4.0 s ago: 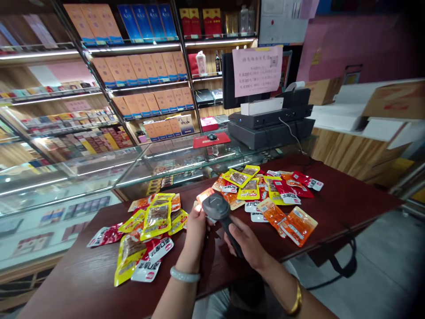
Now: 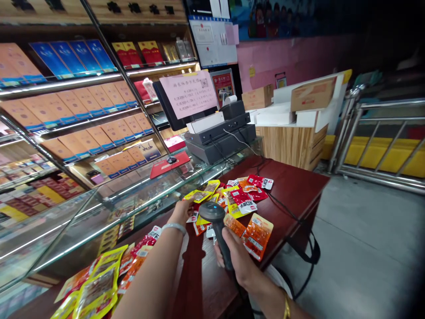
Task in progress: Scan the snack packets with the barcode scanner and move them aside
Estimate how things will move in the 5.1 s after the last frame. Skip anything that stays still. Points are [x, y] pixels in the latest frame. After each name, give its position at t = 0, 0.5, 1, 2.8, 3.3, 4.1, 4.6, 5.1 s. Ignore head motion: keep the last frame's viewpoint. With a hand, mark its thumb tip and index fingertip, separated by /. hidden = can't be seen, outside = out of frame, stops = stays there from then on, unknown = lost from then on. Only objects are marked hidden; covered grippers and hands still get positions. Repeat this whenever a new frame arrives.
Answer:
gray barcode scanner: [216, 222] [217, 222] [199, 246] [210, 241] [192, 235] [162, 225] [160, 231] [174, 220]
yellow snack packet: [198, 196] [195, 196] [171, 220] [128, 248] [128, 248] [128, 248] [128, 248] hidden
yellow snack packet: [210, 209] [210, 209] [210, 209] [210, 209] [208, 210] [142, 233] [141, 233] [113, 258]
left hand: [194, 191]/[192, 195] [195, 200]/[189, 203] [167, 236]/[158, 236] unknown
right hand: [223, 227]/[219, 240] [223, 228]/[220, 242] [208, 256]/[212, 269] [220, 247]/[215, 257] unknown

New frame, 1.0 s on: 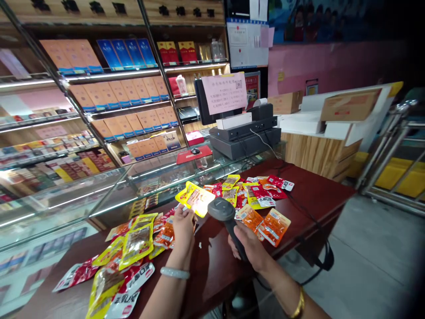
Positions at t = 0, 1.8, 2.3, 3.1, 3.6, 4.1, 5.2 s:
gray barcode scanner: [226, 218] [234, 218] [220, 209] [198, 194] [193, 201] [205, 194] [211, 189]
yellow snack packet: [195, 198] [158, 214] [158, 214] [158, 214] [158, 214] hidden hidden
yellow snack packet: [233, 194] [233, 194] [230, 195] [176, 201] [172, 203] [151, 216] [151, 223]
right hand: [234, 225]/[234, 238] [243, 222]/[236, 232] unknown

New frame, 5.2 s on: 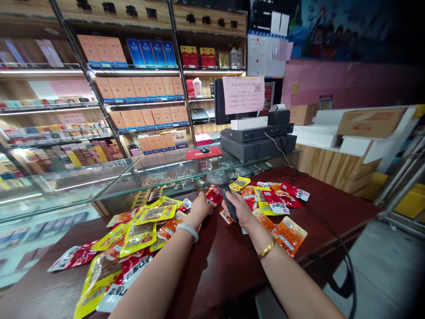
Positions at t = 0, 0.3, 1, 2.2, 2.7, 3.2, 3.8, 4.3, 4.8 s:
gray barcode scanner: [222, 185] [218, 188] [210, 197] [218, 188] [213, 194] [207, 200] [217, 190] [232, 184] [229, 182]
red and white snack packet: [214, 196] [199, 192] [187, 194] [180, 204] stops
orange snack packet: [210, 193] [210, 193] hidden hidden [192, 187] [187, 186] [173, 195] [160, 202] [160, 202]
red and white snack packet: hidden hidden [224, 189] [224, 189] [224, 189] [224, 189] [224, 189] [220, 189] [210, 184]
left hand: [215, 205]/[207, 197] [201, 200]/[192, 197] [189, 198]/[181, 202] unknown
right hand: [226, 192]/[226, 198] [223, 195]/[223, 201] [216, 203]/[213, 206] [223, 192]/[221, 199] [220, 197]/[220, 207] [215, 204]/[214, 211] [223, 195]/[222, 203] [234, 184]/[230, 193] [232, 186]/[228, 195]

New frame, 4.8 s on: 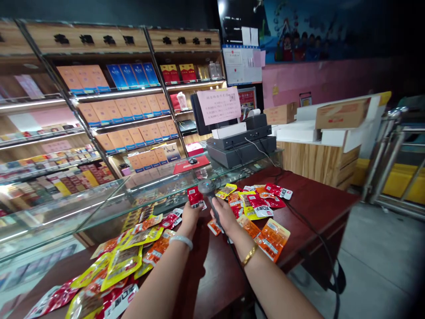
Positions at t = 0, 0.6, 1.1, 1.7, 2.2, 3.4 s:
gray barcode scanner: [210, 194] [191, 210] [209, 211] [246, 220] [242, 213] [221, 253]
red and white snack packet: [196, 198] [177, 209] [178, 218] [181, 232] stops
orange snack packet: [214, 227] [214, 227] [214, 227] [218, 218] [208, 220] [166, 239]
left hand: [206, 203]/[200, 202] [190, 216]/[183, 215] unknown
right hand: [212, 198]/[211, 206] [197, 217]/[196, 220] [213, 214]/[216, 223] [253, 227]/[249, 236] [248, 219]/[242, 221] [234, 272]/[227, 257]

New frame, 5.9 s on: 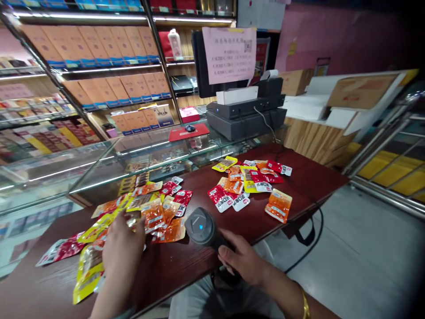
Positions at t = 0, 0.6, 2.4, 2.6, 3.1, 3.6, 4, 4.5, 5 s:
gray barcode scanner: hidden [246, 218] [182, 209] [205, 204] [267, 196] [261, 199] [256, 201] [255, 202] [226, 206]
red and white snack packet: [220, 198] [222, 193] [179, 195] [179, 195] [179, 195] [179, 195] [179, 195] [179, 195] hidden
orange snack packet: [230, 185] [230, 185] [230, 185] [230, 185] [230, 185] [230, 185] [228, 189] [223, 188] [187, 188]
left hand: [146, 214]/[133, 210] [218, 197]/[210, 196] unknown

